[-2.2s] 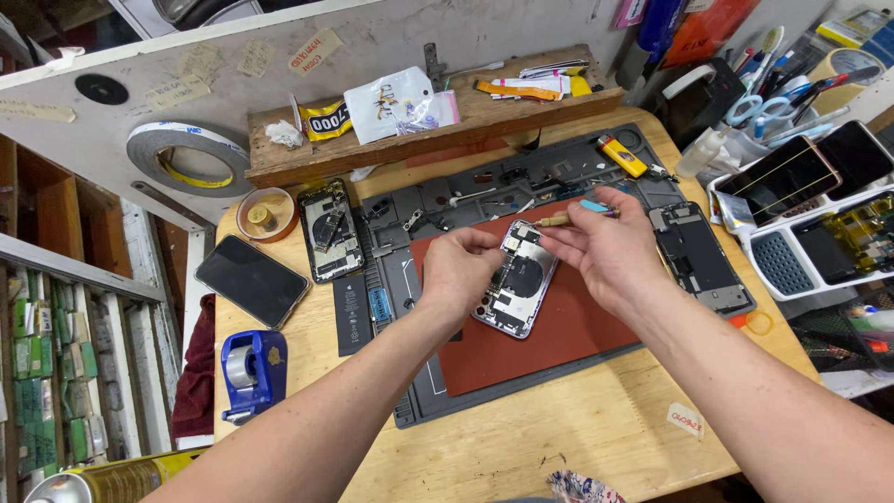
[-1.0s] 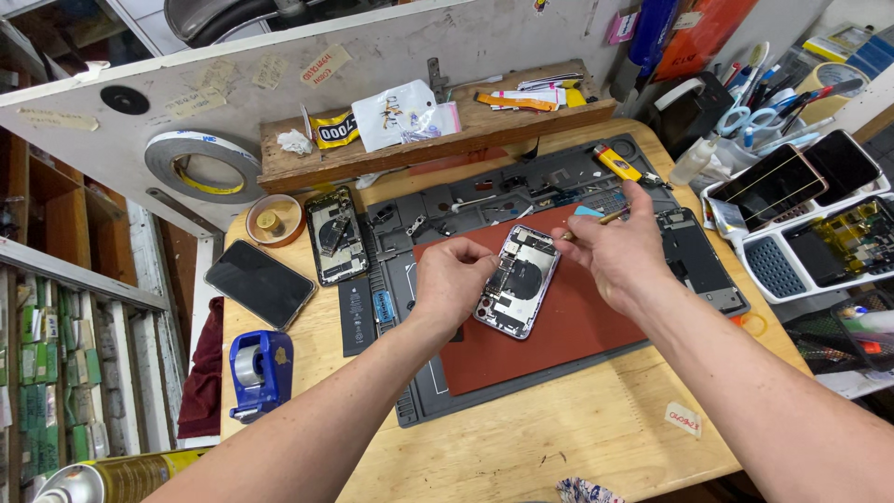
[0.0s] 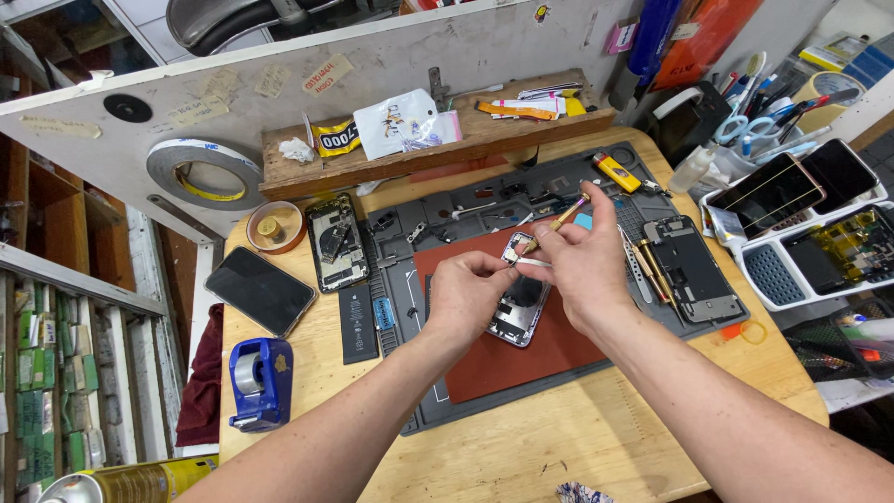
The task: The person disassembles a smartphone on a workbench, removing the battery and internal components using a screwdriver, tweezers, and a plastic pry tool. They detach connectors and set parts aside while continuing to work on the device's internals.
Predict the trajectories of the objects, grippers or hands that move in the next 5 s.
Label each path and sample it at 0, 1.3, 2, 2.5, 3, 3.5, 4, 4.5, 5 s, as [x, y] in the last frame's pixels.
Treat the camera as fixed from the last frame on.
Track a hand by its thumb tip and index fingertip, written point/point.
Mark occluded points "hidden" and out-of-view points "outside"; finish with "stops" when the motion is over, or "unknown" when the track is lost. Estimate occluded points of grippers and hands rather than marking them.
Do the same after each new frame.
gold precision screwdriver: [559, 222] [567, 225] [558, 229] [558, 228] [536, 233] [526, 234] hidden hidden hidden
left hand: [514, 271]/[509, 275] [508, 246]/[495, 241] [508, 246]/[493, 238] [508, 247]/[495, 239] [505, 244]/[493, 238] [541, 220]/[528, 224] [531, 222]/[518, 225] [503, 260]/[493, 225] [503, 250]/[489, 227]
right hand: [540, 227]/[582, 186] [550, 229]/[559, 222] [539, 238]/[549, 232] [538, 237]/[547, 230] [524, 245]/[535, 238] [508, 245]/[527, 230] [518, 238]/[525, 211] [517, 242]/[520, 228] [517, 241]/[513, 231]

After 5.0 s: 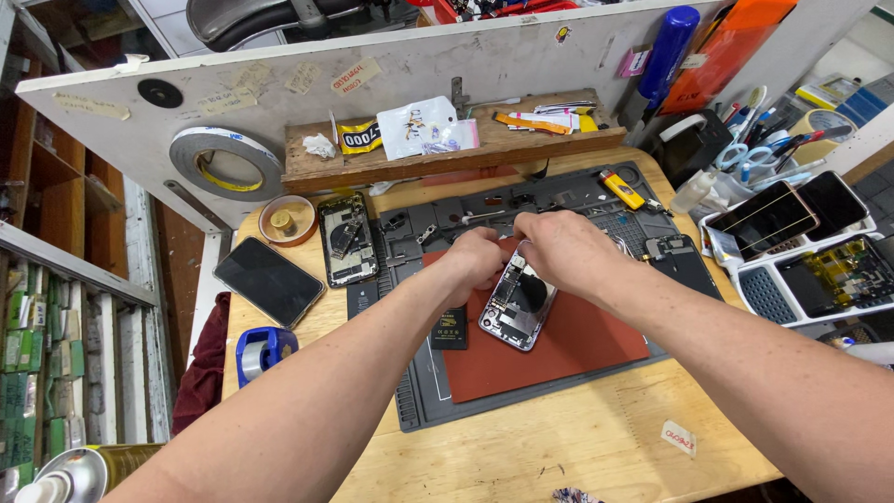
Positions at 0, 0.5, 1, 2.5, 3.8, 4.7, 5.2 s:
opened white smartphone chassis: [520, 296] [521, 298] [521, 298] [538, 322] [533, 276] [521, 275] [521, 273]
gold precision screwdriver: hidden hidden hidden [604, 256] [581, 273] [569, 263] [567, 261]
left hand: [511, 257]/[498, 235] [509, 257]/[496, 237] [508, 259]/[497, 239] [486, 327]/[561, 292] [509, 275]/[502, 263] [520, 294]/[524, 284] [522, 296]/[529, 285]
right hand: [528, 249]/[525, 239] [530, 249]/[525, 237] [529, 247]/[518, 232] [586, 265]/[588, 259] [570, 288]/[573, 286] [543, 279]/[559, 284] [541, 278]/[555, 284]

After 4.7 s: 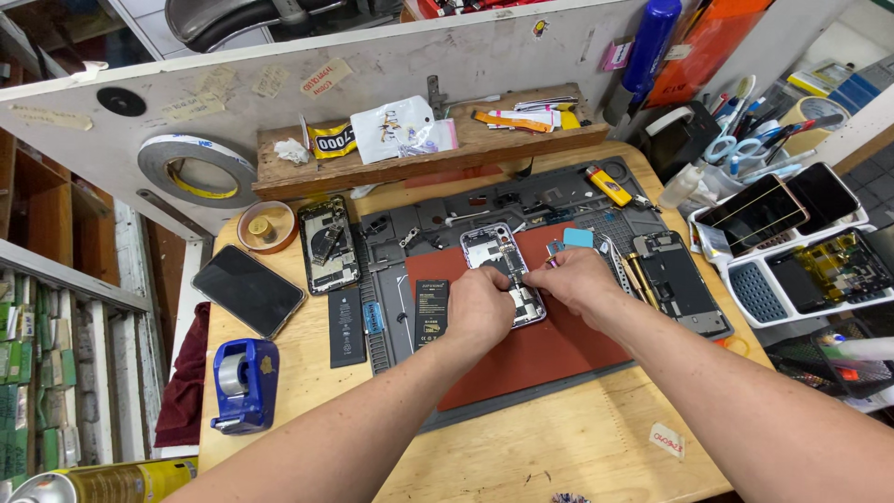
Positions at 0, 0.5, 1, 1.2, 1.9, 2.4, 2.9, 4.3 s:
gold precision screwdriver: [550, 261] [548, 259] [544, 259] [541, 260] [539, 262] [540, 255] [593, 273] [570, 255]
right hand: [525, 278]/[542, 282] [523, 277]/[538, 283] [524, 279]/[538, 280] [523, 280]/[538, 279] [522, 278]/[536, 281] [522, 281]/[538, 278] [591, 229]/[576, 247] [548, 260]/[554, 261]

